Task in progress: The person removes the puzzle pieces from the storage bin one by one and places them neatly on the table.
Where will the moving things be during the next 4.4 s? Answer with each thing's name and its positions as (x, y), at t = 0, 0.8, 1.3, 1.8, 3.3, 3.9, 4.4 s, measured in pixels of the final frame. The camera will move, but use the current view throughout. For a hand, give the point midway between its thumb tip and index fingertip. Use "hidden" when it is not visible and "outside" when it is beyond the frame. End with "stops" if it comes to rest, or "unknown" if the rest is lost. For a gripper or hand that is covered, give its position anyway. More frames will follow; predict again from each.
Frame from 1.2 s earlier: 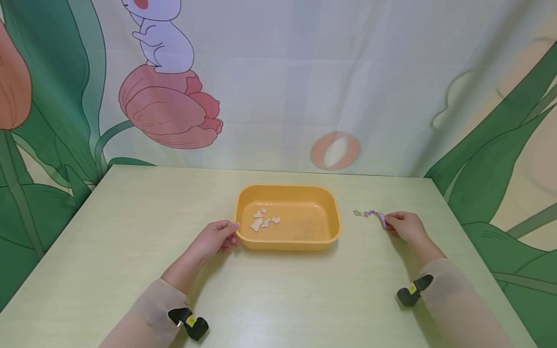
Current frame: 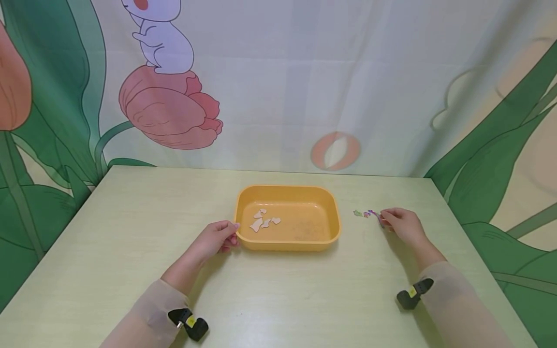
right hand: (374, 208) (345, 199) (323, 200) (300, 202) (278, 218) (279, 221) (280, 222)

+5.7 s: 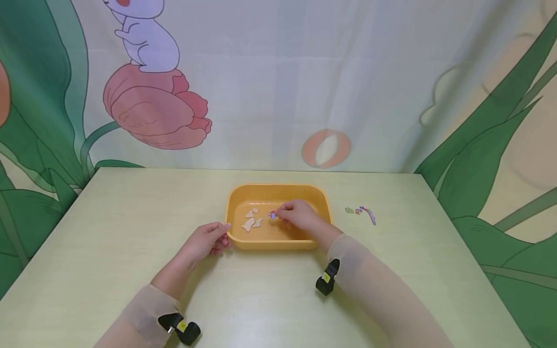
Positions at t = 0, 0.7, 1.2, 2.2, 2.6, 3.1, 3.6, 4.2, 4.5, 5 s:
small blue and pink puzzle piece: (273, 216) (294, 207) (320, 208) (350, 208) (357, 212) (354, 217) stops
right hand: (276, 212) (296, 206) (320, 206) (347, 207) (352, 210) stops

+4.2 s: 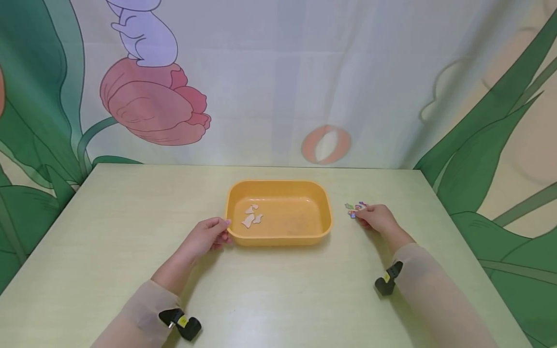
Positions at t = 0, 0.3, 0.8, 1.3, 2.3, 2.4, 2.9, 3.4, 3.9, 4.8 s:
right hand: (351, 212) (351, 211) (352, 208) (341, 195) (290, 191) (286, 191) (271, 195) (262, 201) (261, 213) (265, 221)

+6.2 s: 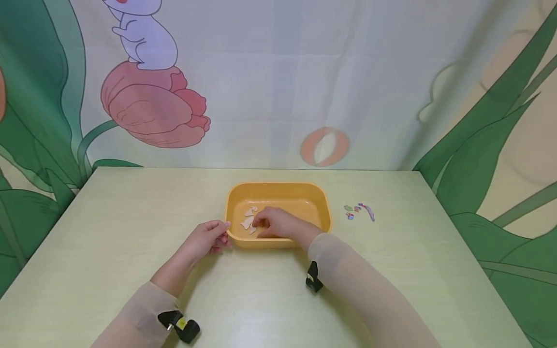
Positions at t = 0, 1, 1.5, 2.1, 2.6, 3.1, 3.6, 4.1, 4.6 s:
small magenta puzzle piece: (253, 229) (263, 218) (269, 207) (294, 202) (308, 203) (314, 203) (323, 204) (335, 202) (356, 203)
right hand: (257, 228) (264, 211) (274, 203) (299, 198) (312, 201) (317, 201) (325, 202) (336, 201) (356, 201)

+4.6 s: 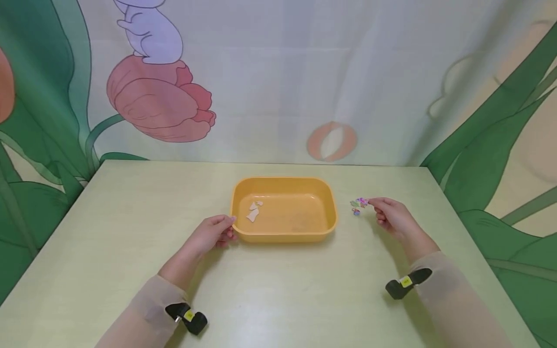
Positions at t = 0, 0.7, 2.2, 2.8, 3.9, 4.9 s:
right hand: (362, 198) (366, 206) (352, 198) (302, 187) (262, 195) (264, 215)

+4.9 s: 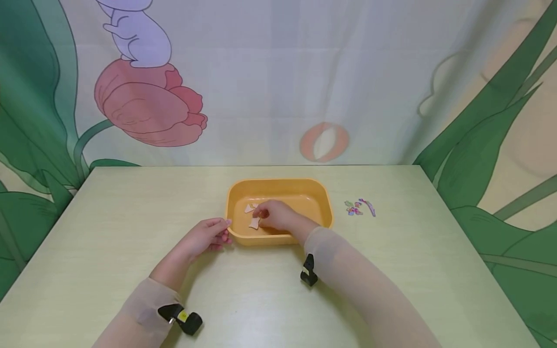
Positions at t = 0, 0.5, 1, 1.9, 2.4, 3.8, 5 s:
larger purple and pink puzzle piece: (255, 222) (253, 218) (252, 220) (258, 211) (267, 213) (293, 216) (320, 210)
right hand: (259, 218) (260, 216) (259, 219) (264, 212) (272, 213) (297, 216) (321, 211)

